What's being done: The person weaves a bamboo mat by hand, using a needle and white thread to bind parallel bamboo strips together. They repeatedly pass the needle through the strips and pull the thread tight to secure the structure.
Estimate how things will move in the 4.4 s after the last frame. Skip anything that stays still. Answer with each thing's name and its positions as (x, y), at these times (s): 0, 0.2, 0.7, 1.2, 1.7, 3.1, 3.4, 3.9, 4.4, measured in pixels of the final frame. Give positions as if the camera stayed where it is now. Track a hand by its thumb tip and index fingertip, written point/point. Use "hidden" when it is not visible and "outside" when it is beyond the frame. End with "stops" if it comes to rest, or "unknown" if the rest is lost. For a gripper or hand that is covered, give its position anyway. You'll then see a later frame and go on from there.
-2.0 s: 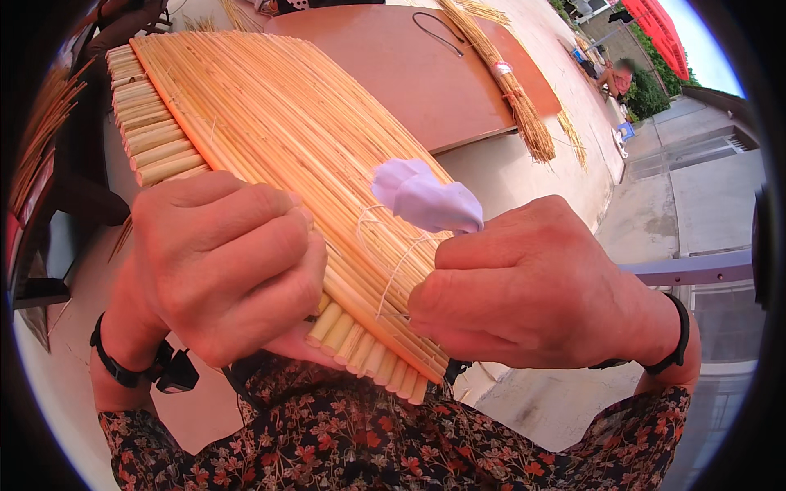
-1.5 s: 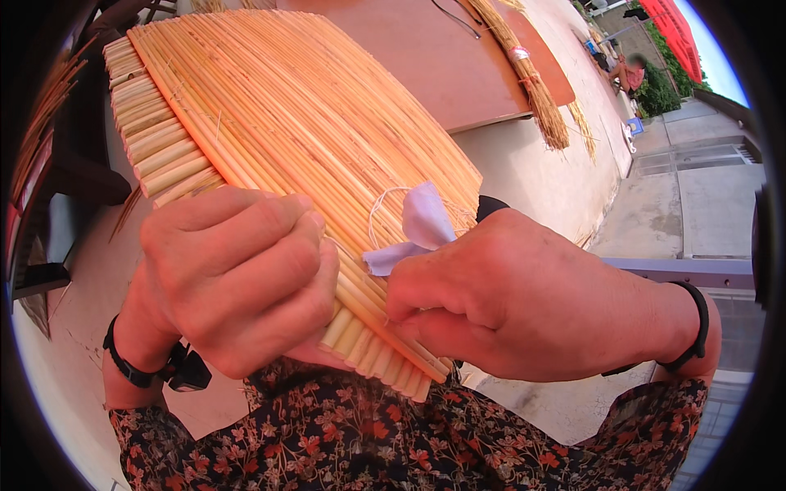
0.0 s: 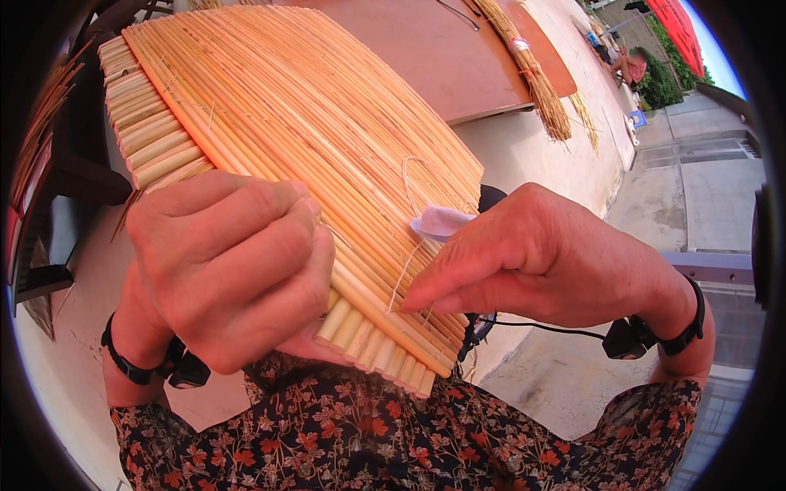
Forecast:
bamboo mat: (295, 141) (292, 141) (304, 129) (500, 65) (520, 43) (547, 68) (527, 62) (527, 72) (444, 117)
metal needle: (400, 308) (399, 309) (415, 300) hidden hidden hidden hidden hidden hidden
white thread: (409, 252) (407, 252) (414, 242) (512, 201) (520, 230) (504, 195) (520, 172) (537, 220) (524, 184)
left hand: (350, 324)/(303, 236) (348, 330)/(298, 239) (361, 329)/(305, 223) (568, 109)/outside (605, 119)/outside (611, 123)/outside (573, 78)/outside (563, 67)/outside (497, 246)/(477, 196)
right hand: (446, 315)/(406, 300) (451, 316)/(414, 304) (460, 299)/(439, 289) (595, 73)/(579, 80) (620, 94)/(608, 89) (610, 114)/(612, 98) (690, 139)/outside (613, 166)/outside (545, 280)/(546, 268)

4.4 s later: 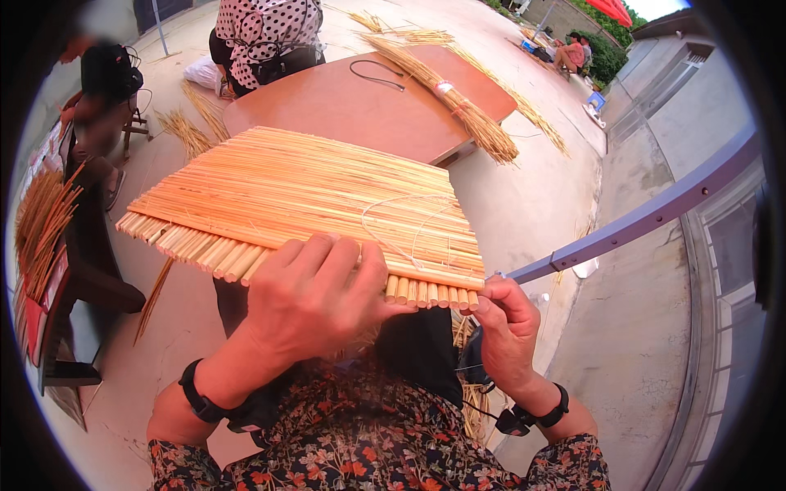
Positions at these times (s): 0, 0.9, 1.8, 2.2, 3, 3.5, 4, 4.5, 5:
bamboo mat: (313, 203) (360, 231) (350, 210) (350, 208) (343, 226) (347, 206) (347, 193) (341, 216) (347, 227)
white thread: (405, 227) (430, 239) (439, 208) (377, 214) (441, 260) (419, 263) (411, 268) (433, 261) (345, 290)
left hand: (402, 289)/(361, 254) (440, 302)/(393, 258) (445, 276)/(395, 223) (447, 291)/(399, 239) (431, 284)/(417, 274) (428, 244)/(415, 243) (443, 233)/(434, 244) (482, 210)/(476, 217) (265, 182)/(259, 173)
right hand: (476, 304)/(473, 293) (440, 336)/(440, 332) (425, 286)/(410, 275) (461, 337)/(448, 341) (455, 303)/(440, 313) (424, 313)/(419, 318) (404, 325)/(405, 324) (404, 325)/(401, 323) (459, 357)/(454, 360)

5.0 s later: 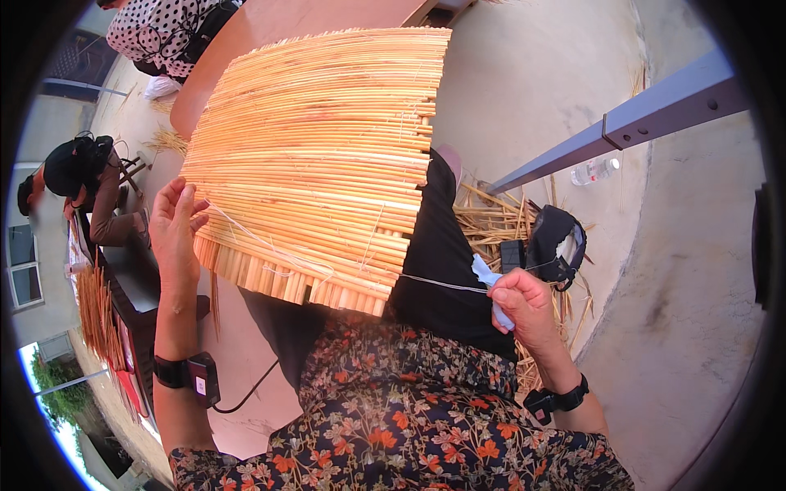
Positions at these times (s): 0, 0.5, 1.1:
white thread: (307, 260) (495, 283) (470, 295)
left hand: (189, 186)/(187, 177) (368, 334)/(377, 321) (367, 269)/(376, 259)
right hand: (496, 292)/(492, 295) (543, 316)/(542, 319) (512, 274)/(514, 260)

